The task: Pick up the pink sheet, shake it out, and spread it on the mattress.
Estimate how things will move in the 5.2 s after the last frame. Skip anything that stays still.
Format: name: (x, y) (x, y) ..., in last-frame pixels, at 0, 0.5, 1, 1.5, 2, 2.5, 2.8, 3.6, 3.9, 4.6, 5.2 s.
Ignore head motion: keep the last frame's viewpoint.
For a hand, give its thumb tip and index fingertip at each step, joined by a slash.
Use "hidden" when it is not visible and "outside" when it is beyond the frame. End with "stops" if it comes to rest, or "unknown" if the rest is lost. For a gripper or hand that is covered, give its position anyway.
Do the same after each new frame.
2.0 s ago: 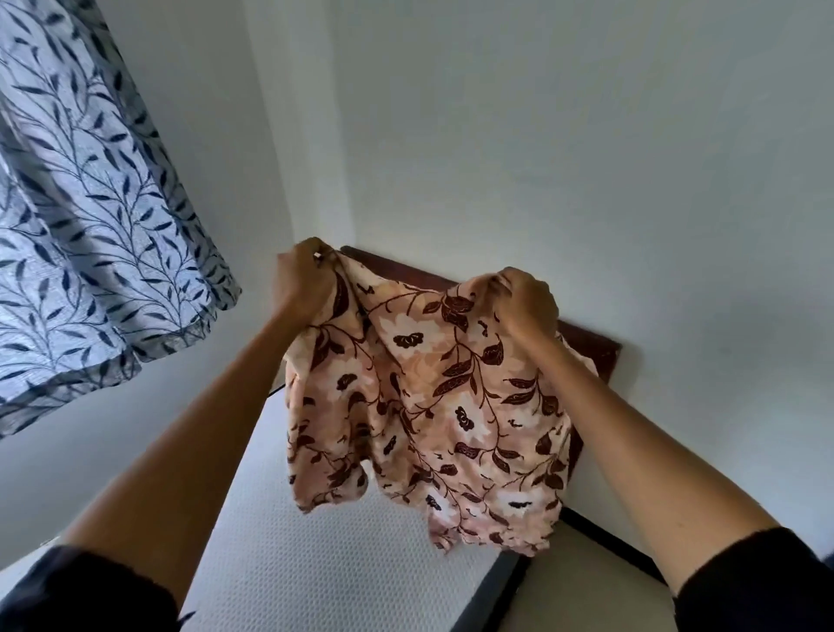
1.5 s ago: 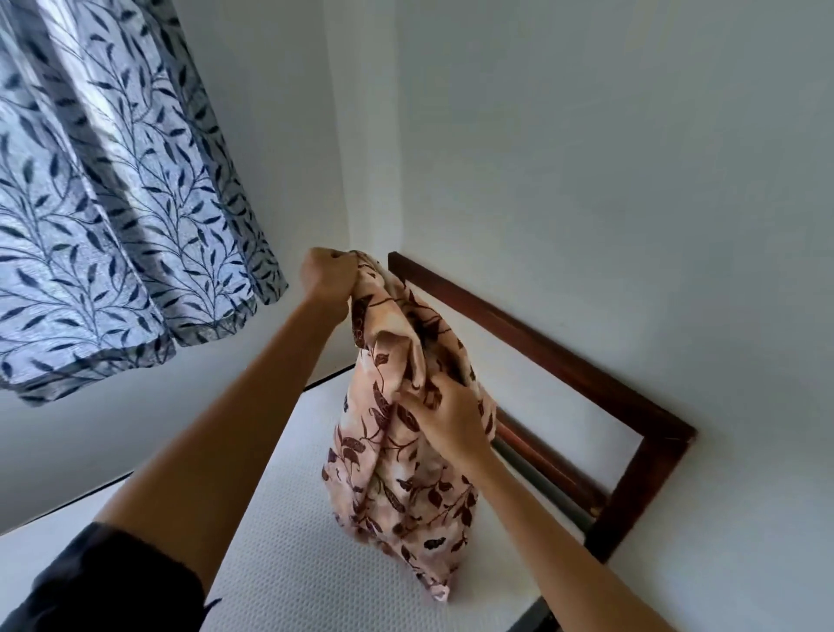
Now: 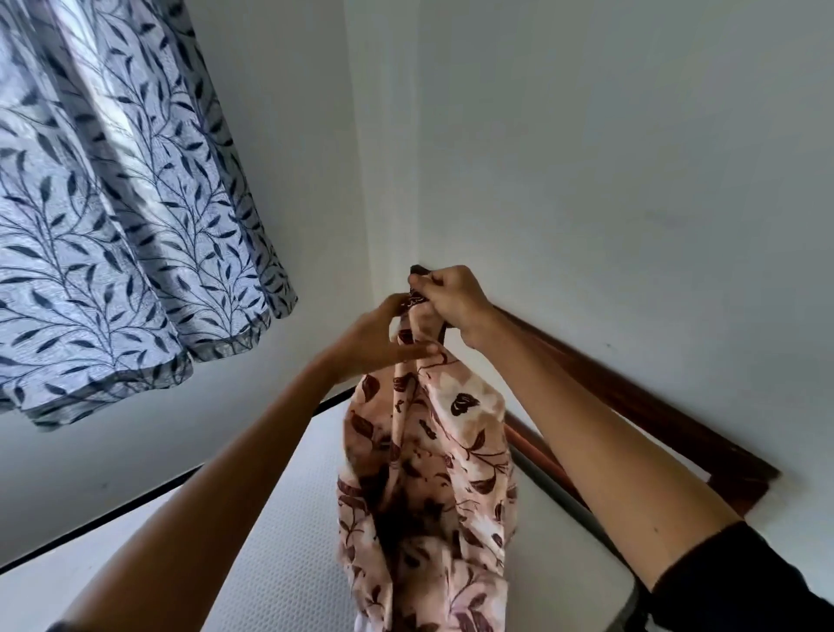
pink floral sheet: (424, 495) (417, 459) (400, 489) (399, 509) (380, 497) (371, 486) (357, 486) (372, 517) (361, 509) (367, 548) (370, 574)
left hand: (432, 347)/(418, 305) (370, 274)/(376, 281) (410, 330)/(385, 323) (354, 330)/(360, 331) (239, 288)/(256, 305) (272, 321)/(278, 305) (280, 319)/(294, 313) (320, 369)/(336, 353) (267, 350)/(274, 328) (298, 448)/(307, 435) (316, 589)/(327, 554)
right hand: (409, 275)/(413, 299) (425, 402)/(431, 384) (401, 349)/(404, 345) (393, 409)/(397, 388) (381, 374)/(379, 384) (350, 400)/(363, 376) (350, 420)/(364, 405) (369, 405)/(376, 405) (404, 407)/(401, 414) (360, 407)/(373, 381) (477, 551)/(479, 541)

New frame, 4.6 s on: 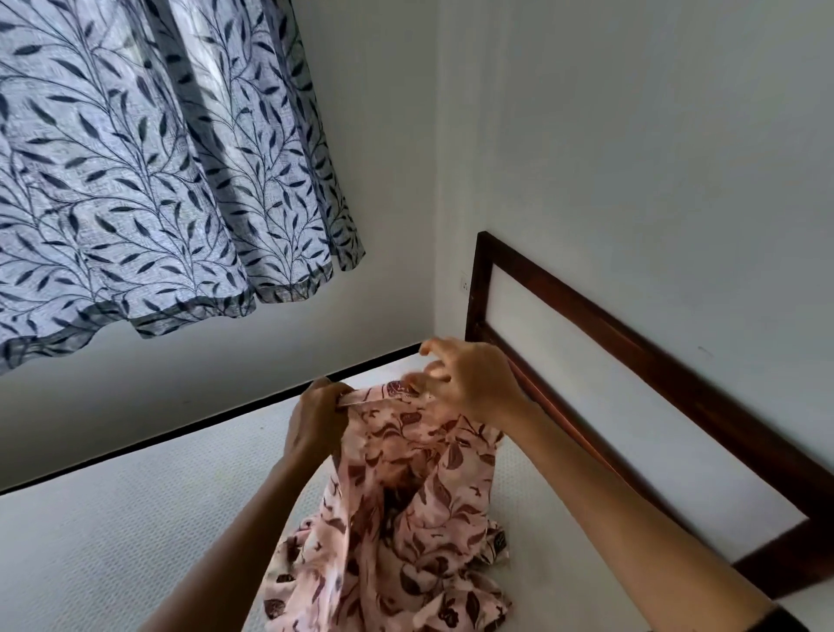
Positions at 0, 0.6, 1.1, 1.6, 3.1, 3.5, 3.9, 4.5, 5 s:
pink floral sheet: (397, 521) (399, 537) (407, 508) (454, 497) (387, 439) (414, 481) (452, 486) (465, 488) (453, 496)
left hand: (342, 408)/(352, 397) (347, 539)/(362, 509) (468, 490)/(473, 490) (462, 431)/(454, 404) (404, 420)/(406, 397) (518, 532)/(527, 512) (604, 562)/(590, 534) (601, 630)/(587, 585) (551, 551)/(544, 530)
right hand: (405, 382)/(422, 355) (510, 540)/(513, 531) (478, 495)/(485, 483) (452, 421)/(454, 424) (417, 246)/(413, 251) (529, 401)/(524, 397) (588, 519)/(593, 539) (605, 572)/(618, 580) (647, 584)/(653, 568)

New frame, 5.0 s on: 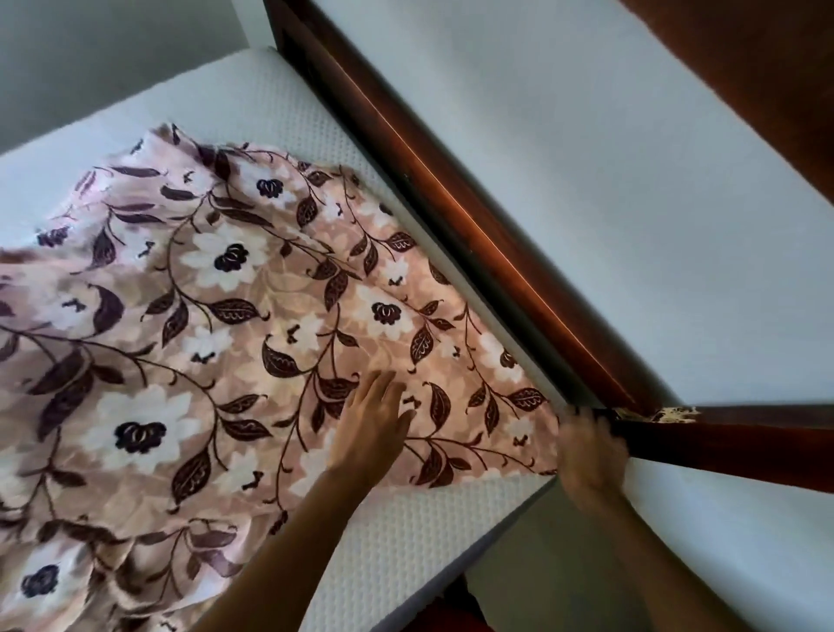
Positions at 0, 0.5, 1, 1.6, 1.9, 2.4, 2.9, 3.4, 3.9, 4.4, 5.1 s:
pink floral sheet: (222, 371) (189, 355) (179, 324) (174, 298) (175, 300) (181, 284) (178, 286) (181, 293) (190, 284) (185, 302) (241, 311)
left hand: (404, 423)/(396, 391) (328, 335)/(329, 339) (303, 251)/(290, 219) (286, 259)/(266, 239) (283, 254)/(265, 243) (282, 254)/(265, 229) (284, 264)/(267, 226) (285, 261)/(268, 227) (277, 247)/(265, 221) (275, 251)/(263, 222) (210, 160)/(205, 165)
right hand: (546, 434)/(557, 408) (343, 231)/(348, 193) (323, 183)/(333, 189) (283, 229)/(293, 238) (251, 198)/(256, 194) (281, 60)/(278, 58) (193, 117)/(198, 113) (215, 190)/(223, 182) outside (237, 145)/(230, 154) (276, 207)/(287, 212)

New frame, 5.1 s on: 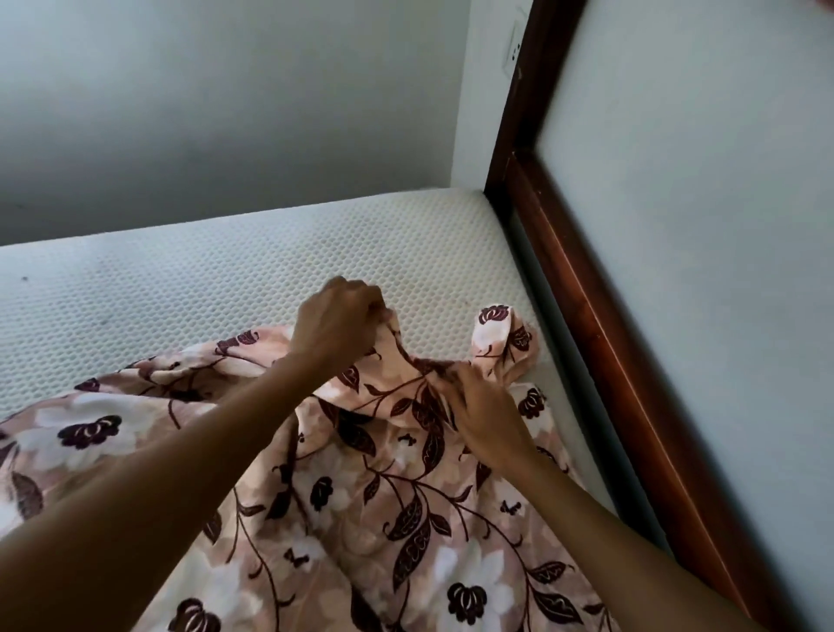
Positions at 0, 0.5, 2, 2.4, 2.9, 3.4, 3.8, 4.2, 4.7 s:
pink floral sheet: (339, 495) (342, 457) (312, 518) (297, 578) outside outside outside hidden hidden
left hand: (387, 308)/(379, 308) (371, 223)/(378, 254) (301, 268)/(289, 250) (3, 429)/(4, 418) outside outside outside outside unknown
right hand: (432, 382)/(439, 383) (533, 179)/(525, 173) (546, 568)/(551, 494) outside outside outside outside unknown

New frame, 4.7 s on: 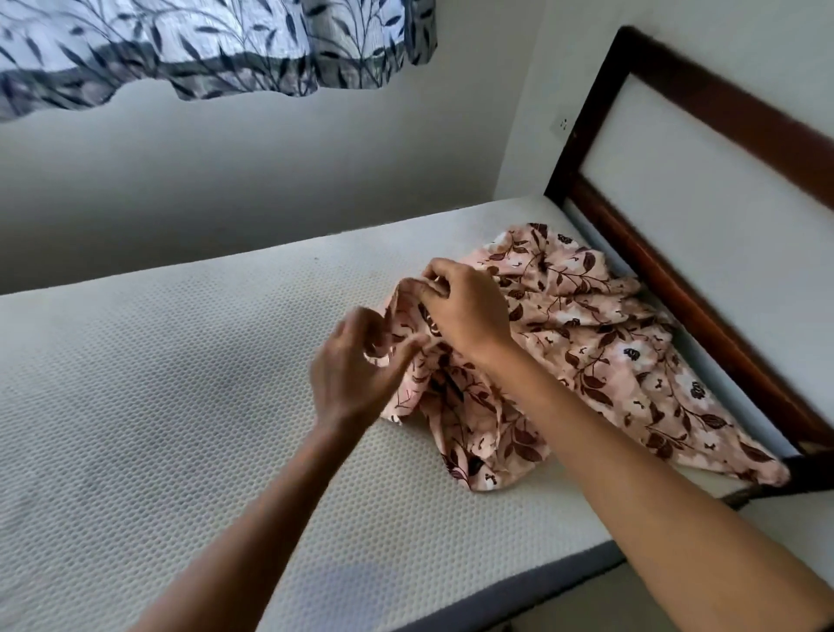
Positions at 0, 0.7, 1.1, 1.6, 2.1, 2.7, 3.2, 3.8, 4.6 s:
pink floral sheet: (567, 358) (535, 352) (450, 372) (331, 415) (8, 575) outside outside outside outside
left hand: (406, 320)/(374, 329) (287, 323)/(298, 322) (130, 373)/(122, 335) unknown
right hand: (410, 278)/(422, 285) (393, 311)/(386, 296) (559, 249)/(539, 237) (624, 306)/(593, 288) (458, 427)/(457, 431) outside outside outside outside

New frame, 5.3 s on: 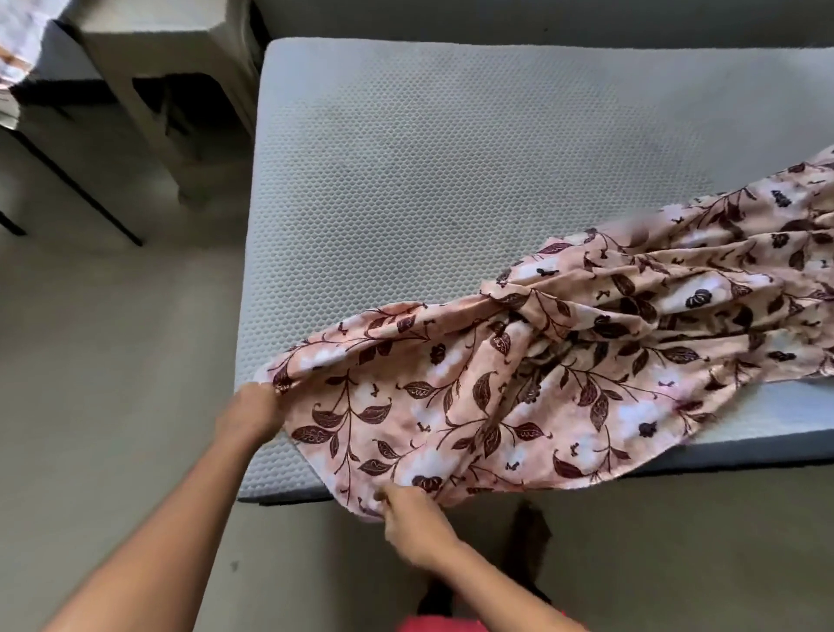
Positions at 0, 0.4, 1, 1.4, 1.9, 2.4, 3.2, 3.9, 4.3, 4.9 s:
pink floral sheet: (554, 345) (563, 334) (627, 319) (638, 320) (629, 308) (630, 296) (618, 302) (622, 225) (591, 234) (571, 220)
left hand: (269, 402)/(266, 393) (382, 303)/(383, 301) (499, 296)/(487, 289) (519, 296)/(519, 296) (516, 254)/(509, 262) (540, 214)/(552, 218) (490, 219)/(486, 223) (398, 93)/(384, 107) (412, 128)/(404, 115) (466, 101)/(463, 99)
right hand: (388, 506)/(376, 498) (501, 296)/(501, 288) (635, 297)/(627, 283) (614, 266)/(621, 257) (626, 224)/(615, 229) (588, 229)/(575, 231) (619, 210)/(607, 206) (715, 70)/(703, 71) (612, 199)/(609, 204) (608, 117)/(602, 109)

